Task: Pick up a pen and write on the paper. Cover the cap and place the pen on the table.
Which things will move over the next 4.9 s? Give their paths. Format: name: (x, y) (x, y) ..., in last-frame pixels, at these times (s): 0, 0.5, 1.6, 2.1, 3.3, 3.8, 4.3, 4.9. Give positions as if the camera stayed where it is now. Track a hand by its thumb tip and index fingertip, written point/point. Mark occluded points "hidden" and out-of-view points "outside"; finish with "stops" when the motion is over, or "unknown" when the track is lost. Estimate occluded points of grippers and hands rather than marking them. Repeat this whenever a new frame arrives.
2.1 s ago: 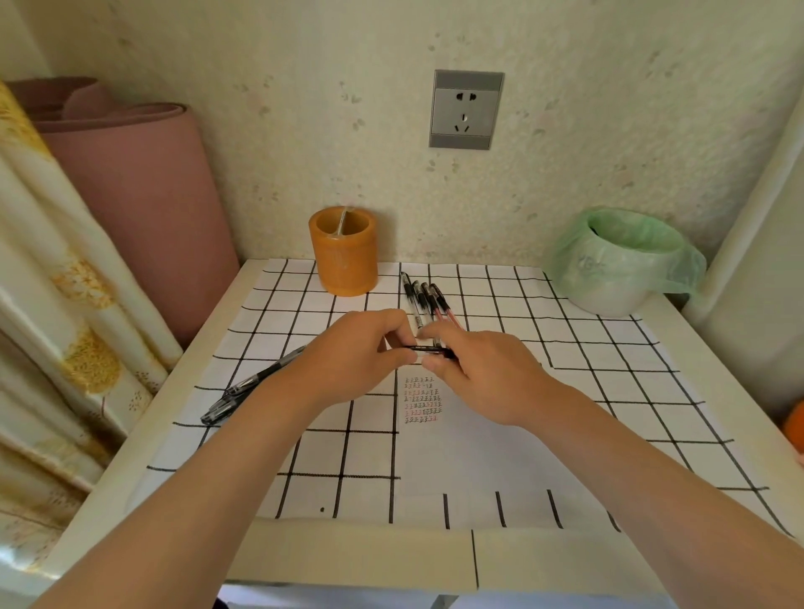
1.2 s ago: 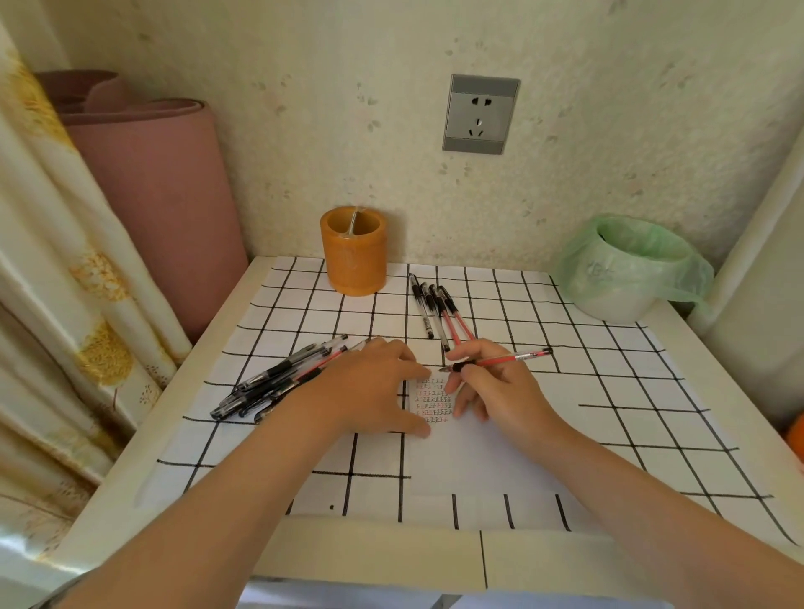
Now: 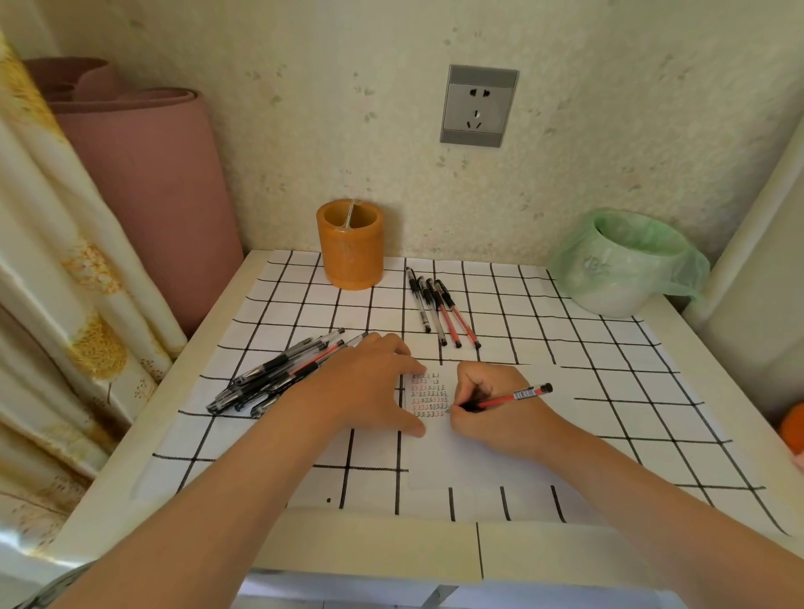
red gel pen with black grip: (501, 401) (502, 401) (509, 384) (458, 370) (452, 355) (445, 362) (438, 395) (427, 344)
clear pen cap with black clip: hidden hidden hidden (394, 372) (414, 361) (415, 365) (427, 401) (392, 333)
left hand: (428, 426)/(430, 357) (428, 426)/(430, 358) (427, 424)/(429, 358) (383, 373)/(384, 366) (400, 358)/(405, 357) (405, 364)/(409, 364) (430, 375)/(423, 405) (383, 319)/(388, 331)
right hand: (456, 413)/(462, 409) (458, 416)/(465, 411) (456, 389)/(465, 387) (465, 337)/(435, 322) (444, 356)/(432, 353) (439, 363)/(426, 362) (403, 399)/(463, 400) (432, 357)/(423, 339)

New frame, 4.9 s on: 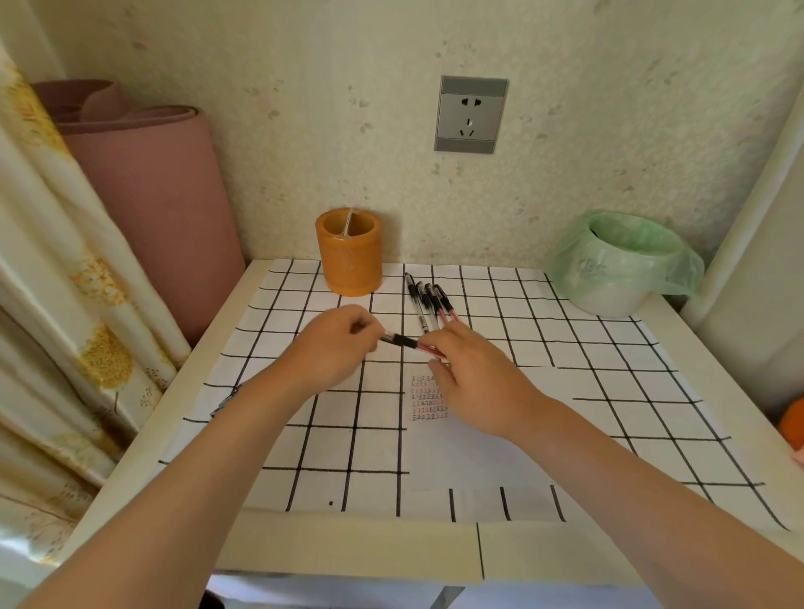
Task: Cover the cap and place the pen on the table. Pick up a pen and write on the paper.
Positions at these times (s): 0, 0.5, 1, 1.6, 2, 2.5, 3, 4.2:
red gel pen with black grip: (425, 348) (478, 304) (466, 309) stops
clear gel pen with black grip: hidden hidden hidden (316, 380) (322, 386) (397, 366) (444, 367) (488, 363)
clear pen cap with black clip: (391, 338) (460, 270) (448, 289) stops
clear pen cap with black clip: hidden hidden hidden hidden (295, 394) (366, 367) (413, 364) (402, 378)
left hand: (382, 324)/(386, 336) (373, 347)/(381, 333) (328, 363)/(336, 348) (293, 394)/(297, 370) (302, 394)/(311, 369) (377, 369)/(372, 359) (424, 369)/(424, 364) (405, 383)/(406, 375)
right hand: (431, 360)/(421, 343) (488, 324)/(482, 319) (476, 319)/(474, 326) (336, 384)/(316, 368) (350, 375)/(345, 377) (377, 368)/(372, 359) (432, 365)/(433, 370) (453, 362)/(437, 368)

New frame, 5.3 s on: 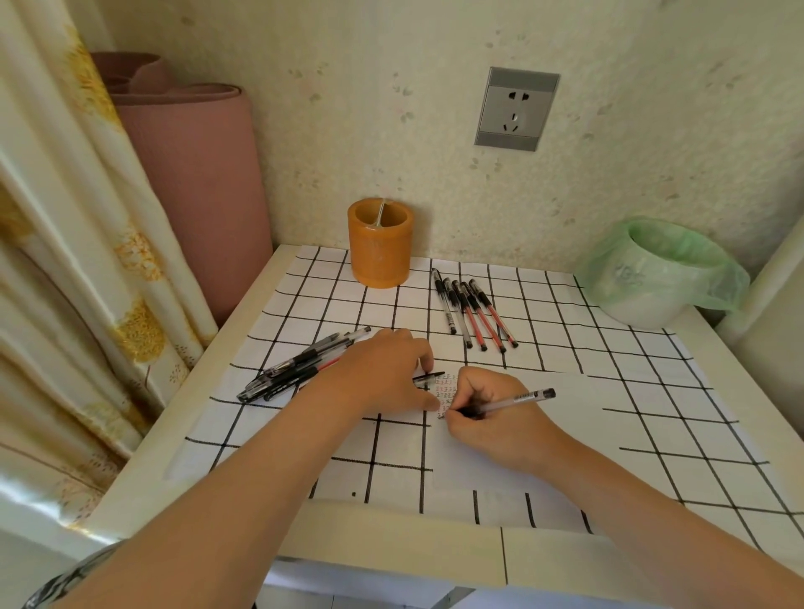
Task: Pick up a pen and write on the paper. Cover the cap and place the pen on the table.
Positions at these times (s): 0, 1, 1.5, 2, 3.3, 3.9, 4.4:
clear gel pen with black grip: (500, 404) (498, 407) (501, 400) (497, 403) (529, 355) (510, 358) (486, 355)
clear pen cap with black clip: (430, 375) (430, 376) (430, 376) (429, 376) (440, 370) (456, 376) (438, 383)
left hand: (443, 401)/(434, 366) (443, 402)/(433, 366) (442, 402)/(433, 365) (440, 402)/(432, 365) (429, 362)/(438, 368) (455, 373)/(462, 378) (465, 367)/(468, 376)
right hand: (450, 416)/(459, 417) (449, 420)/(457, 419) (447, 410)/(454, 410) (449, 417)/(458, 419) (488, 351)/(479, 361) (472, 351)/(472, 365) (488, 353)/(483, 313)

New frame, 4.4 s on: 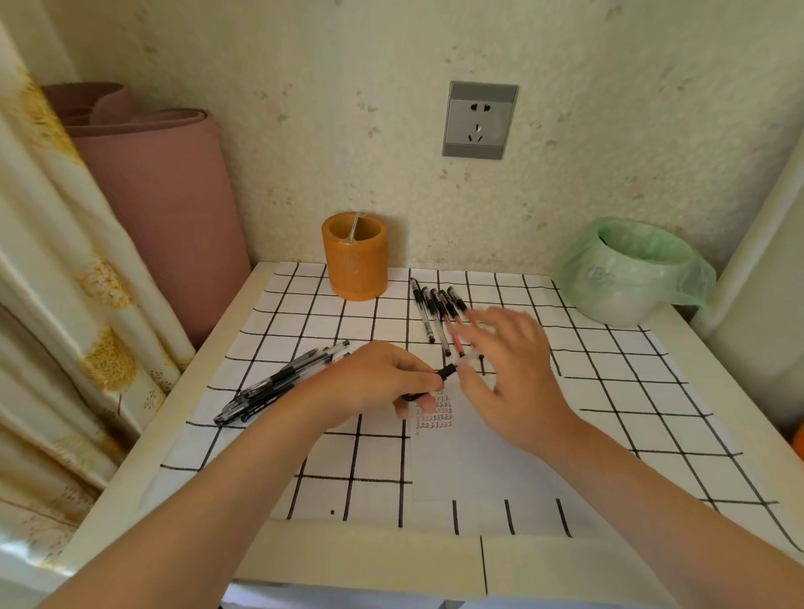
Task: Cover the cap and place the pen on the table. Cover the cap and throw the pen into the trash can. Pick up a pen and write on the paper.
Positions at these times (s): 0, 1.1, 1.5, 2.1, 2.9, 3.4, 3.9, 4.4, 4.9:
clear gel pen with black grip: (460, 363) (542, 332) (658, 224) (624, 220) hidden hidden hidden hidden hidden
black gel pen: hidden hidden hidden hidden hidden (320, 380) (330, 379) (421, 375) (457, 370)
clear pen cap with black clip: (413, 394) (508, 313) (649, 198) (619, 208) hidden hidden hidden hidden hidden
clear pen cap with black clip: hidden hidden hidden hidden hidden hidden (304, 383) (386, 374) (423, 363)
left hand: (440, 376)/(443, 385) (495, 378)/(494, 361) (544, 402)/(533, 355) (544, 401)/(534, 358) (434, 357)/(429, 342) (300, 395)/(295, 383) (318, 381)/(320, 368) (398, 377)/(400, 365) (437, 372)/(440, 355)
right hand: (461, 361)/(455, 321) (529, 335)/(519, 328) (653, 228)/(650, 208) (627, 229)/(621, 231) (444, 304)/(440, 312) (328, 385)/(315, 379) (328, 382)/(325, 375) (405, 374)/(398, 374) (439, 368)/(443, 382)

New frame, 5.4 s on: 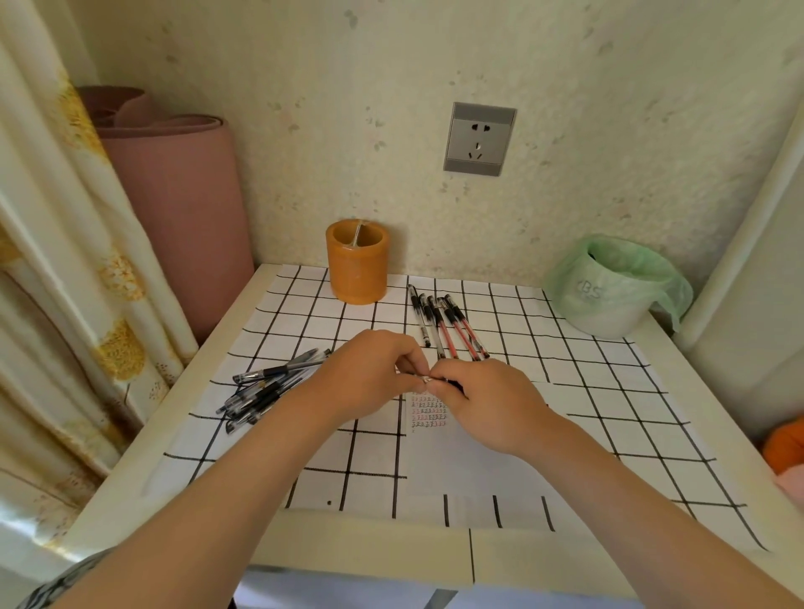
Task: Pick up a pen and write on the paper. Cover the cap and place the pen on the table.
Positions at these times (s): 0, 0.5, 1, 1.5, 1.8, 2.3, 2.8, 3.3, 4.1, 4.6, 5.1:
black gel pen: (452, 384) (456, 419) (482, 397) (479, 418) (475, 417) (477, 419) (476, 422) (476, 423) (468, 370) (460, 387) (448, 389)
clear pen cap with black clip: (418, 377) (398, 400) (395, 400) (399, 400) (400, 401) (400, 401) (400, 401) (400, 401) (399, 401) (406, 387) (410, 388)
left hand: (426, 385)/(427, 375) (390, 393)/(393, 386) (414, 417)/(398, 389) (417, 414)/(399, 386) (417, 415)/(398, 386) (417, 415)/(398, 387) (418, 415)/(398, 386) (418, 414)/(398, 385) (389, 399)/(393, 396) (397, 376)/(403, 378) (401, 372)/(405, 378)
right hand: (429, 379)/(429, 387) (454, 393)/(423, 382) (437, 407)/(431, 402) (428, 427)/(435, 427) (426, 425)/(434, 427) (427, 427)/(437, 429) (428, 431)/(439, 429) (425, 431)/(433, 431) (457, 367)/(440, 340) (441, 363)/(445, 336) (433, 387)/(420, 379)

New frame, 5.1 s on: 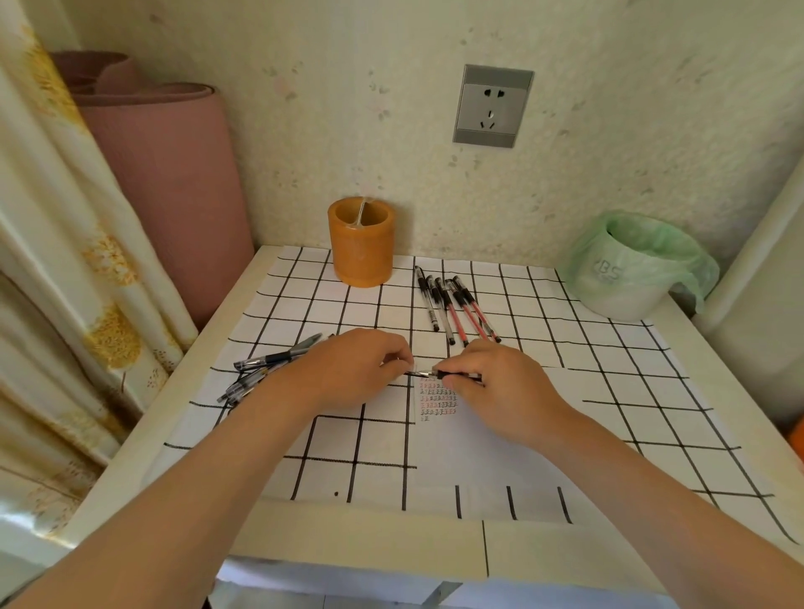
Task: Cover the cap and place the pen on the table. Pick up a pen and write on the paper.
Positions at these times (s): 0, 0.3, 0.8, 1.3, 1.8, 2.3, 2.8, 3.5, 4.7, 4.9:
black gel pen: (459, 375) (457, 378) (459, 395) (424, 345) (411, 302) (399, 287) (412, 305) stops
black gel pen: (279, 358) (279, 358) (279, 358) (279, 358) (250, 359) (229, 359) (263, 344) (430, 365) (472, 383) (505, 377)
clear pen cap with black clip: (418, 374) (427, 377) (407, 352) (390, 329) (396, 277) (397, 282) stops
clear pen cap with black clip: (246, 364) (246, 364) (246, 364) (246, 364) (263, 355) (281, 346) (300, 337) (406, 350) (424, 384) (425, 383)
left hand: (409, 358)/(414, 364) (426, 373)/(426, 384) (453, 391)/(442, 406) (385, 316)/(383, 311) (293, 329)/(299, 322) (276, 352)/(286, 340) (307, 336)/(316, 331) (424, 353)/(410, 341) (411, 377)/(410, 374) (417, 381)/(414, 374)
right hand: (443, 374)/(429, 365) (442, 379)/(428, 379) (425, 405)/(477, 410) (438, 357)/(425, 346) (417, 319)/(415, 309) (392, 316)/(382, 298) (336, 337)/(329, 325) (429, 355)/(419, 355) (442, 386)/(433, 361) (462, 366)/(439, 370)

